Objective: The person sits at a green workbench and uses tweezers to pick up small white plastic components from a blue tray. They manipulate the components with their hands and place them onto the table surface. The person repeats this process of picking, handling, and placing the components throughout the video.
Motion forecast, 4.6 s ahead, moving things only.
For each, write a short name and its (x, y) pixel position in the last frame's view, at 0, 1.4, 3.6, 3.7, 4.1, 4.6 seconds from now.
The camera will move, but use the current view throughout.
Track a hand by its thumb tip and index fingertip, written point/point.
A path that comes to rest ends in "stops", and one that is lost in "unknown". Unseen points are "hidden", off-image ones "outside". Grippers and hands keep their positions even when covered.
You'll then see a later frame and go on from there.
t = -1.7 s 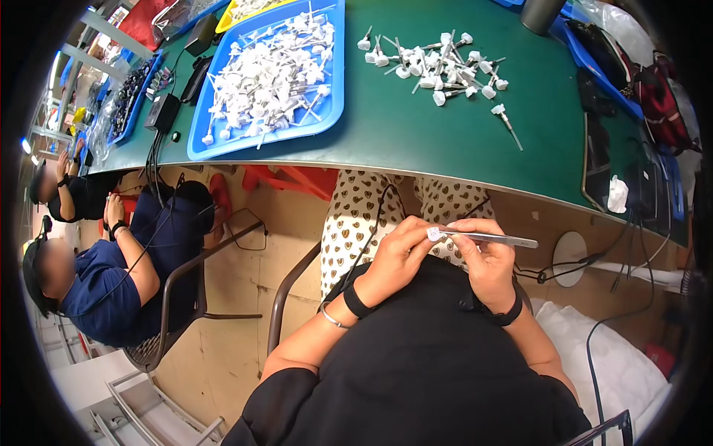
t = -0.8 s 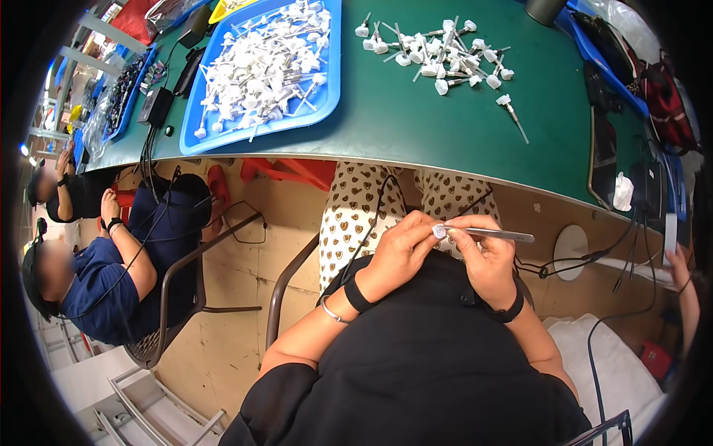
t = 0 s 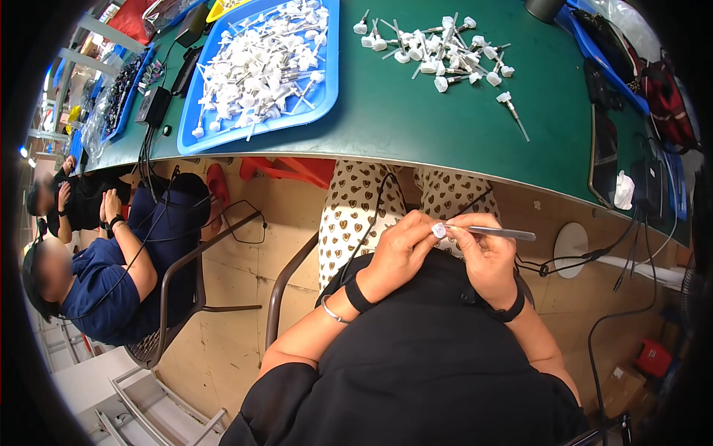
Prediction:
metal tweezers: (492, 231) (492, 236) (502, 234) (501, 232) (516, 229) (548, 222)
white plastic component with stem: (505, 98) (505, 98) (505, 98) (505, 98) (505, 98) (483, 141)
left hand: (437, 234)/(442, 227) (441, 238)/(447, 225) (436, 228)/(445, 218) (435, 226)/(443, 216) (272, 64)/(257, 36) (500, 119)/(505, 108)
right hand: (455, 229)/(455, 223) (453, 235)/(452, 225) (463, 235)/(466, 219) (465, 234)/(468, 219) (478, 229)/(485, 214) (516, 216)/(521, 203)

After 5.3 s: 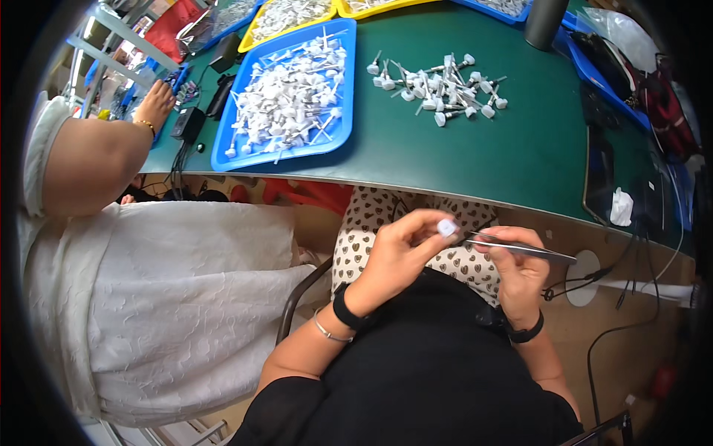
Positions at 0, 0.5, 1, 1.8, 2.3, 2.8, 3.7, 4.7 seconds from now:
metal tweezers: (524, 250) (493, 259) (489, 256) (490, 250) (490, 251) (492, 248) (491, 261) (493, 251)
white plastic component with stem: (447, 227) (435, 248) (434, 248) (438, 252) stops
left hand: (449, 236)/(450, 215) (436, 253)/(433, 246) (438, 251)/(438, 245) (438, 253)/(439, 248) (439, 255)/(440, 249) (439, 255)/(440, 249) (443, 259)/(445, 253) (443, 258)/(444, 253)
right hand: (489, 250)/(496, 234) (455, 259)/(460, 245) (452, 255)/(456, 244) (455, 250)/(457, 243) (453, 250)/(454, 245) (456, 248)/(456, 244) (453, 257)/(456, 247) (458, 252)/(458, 246)

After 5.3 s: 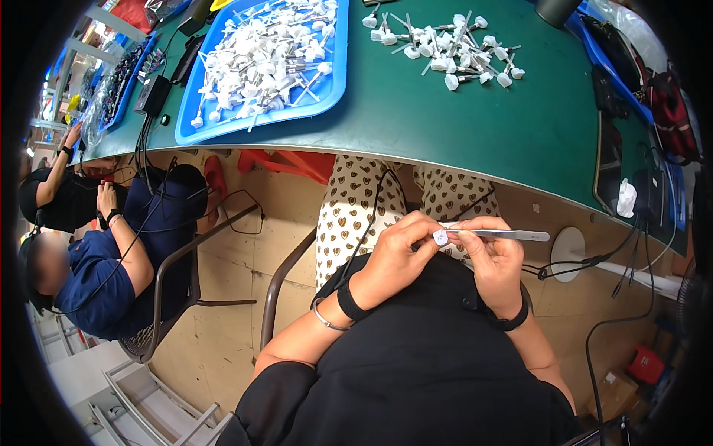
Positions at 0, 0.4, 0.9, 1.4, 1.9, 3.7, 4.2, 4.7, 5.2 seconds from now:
metal tweezers: (499, 233) (496, 239) (500, 246) (496, 243) hidden (486, 243) (500, 240) (526, 245) (543, 234)
left hand: (442, 240)/(444, 232) (443, 239)/(443, 235) (441, 240)/(442, 233) (440, 240)/(441, 234) (439, 239)/(440, 233) (436, 244)/(438, 238) (434, 238)/(435, 233) (276, 45)/outside (516, 89)/(513, 77)

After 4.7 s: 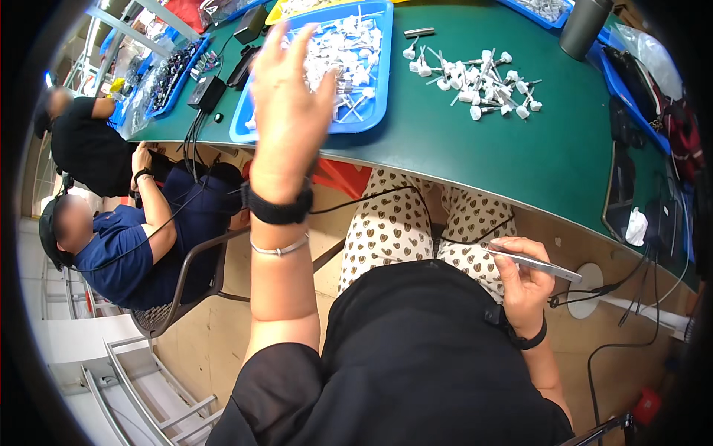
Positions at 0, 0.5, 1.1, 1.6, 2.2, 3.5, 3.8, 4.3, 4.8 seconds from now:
metal tweezers: (534, 263) (551, 256) (556, 254) (533, 253) (521, 251) (526, 254) (524, 253) (512, 262) (509, 259)
white plastic component with stem: hidden hidden hidden (479, 232) (479, 255) (471, 237) (470, 238) (457, 246) (458, 250)
left hand: (330, 68)/(315, 25) (539, 121)/(538, 109) (522, 88)/(526, 72) (501, 199)/(501, 161) (485, 226)/(496, 218) (467, 251)/(467, 242) (465, 251)/(467, 241) (453, 254)/(460, 242) (453, 255)/(458, 244)
right hand: (495, 259)/(505, 245) (523, 250)/(527, 238) (527, 246)/(529, 236) (505, 258)/(505, 246) (502, 263)/(496, 248) (499, 253)/(504, 237) (498, 251)/(500, 237) (475, 257)/(480, 245) (472, 253)/(474, 244)

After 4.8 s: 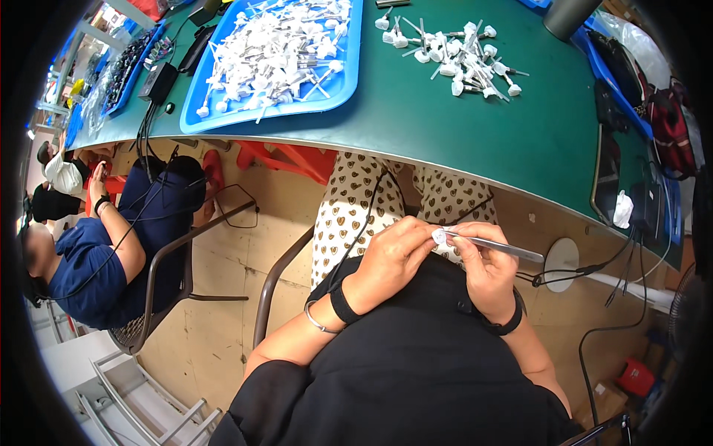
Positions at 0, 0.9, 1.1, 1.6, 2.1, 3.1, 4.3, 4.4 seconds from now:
metal tweezers: (497, 245) (493, 251) (498, 256) (491, 261) (498, 235) stops

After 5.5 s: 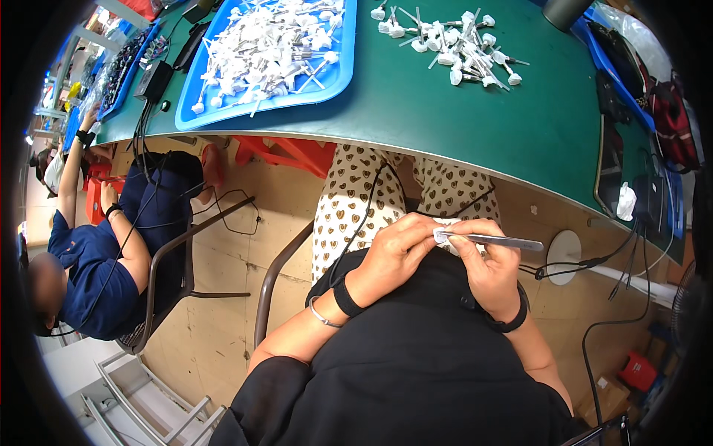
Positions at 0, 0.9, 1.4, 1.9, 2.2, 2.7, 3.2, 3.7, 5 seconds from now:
metal tweezers: (497, 240) (484, 248) (526, 240) (538, 245) (542, 247) (537, 245) (548, 241) (509, 248) (504, 242)
white plastic component with stem: (440, 235) (437, 238) (300, 65) hidden hidden hidden hidden hidden hidden
white plastic component with stem: hidden hidden hidden hidden hidden (430, 94) (452, 174) (439, 233) (440, 239)
white plastic component with stem: hidden hidden hidden hidden (481, 93) (471, 106) stops
left hand: (437, 239)/(443, 227) (435, 241)/(441, 230) (306, 84)/(300, 62) (450, 79)/(458, 68) (445, 83)/(442, 77) (427, 101)/(435, 87) (447, 195)/(451, 158) (436, 244)/(439, 233) (438, 244)/(439, 235)
right hand: (452, 237)/(454, 229) (445, 240)/(448, 233) (482, 237)/(492, 222) (497, 237)/(507, 224) (499, 239)/(512, 225) (499, 239)/(508, 226) (514, 238)/(522, 223) (464, 245)/(470, 230) (459, 240)/(461, 232)

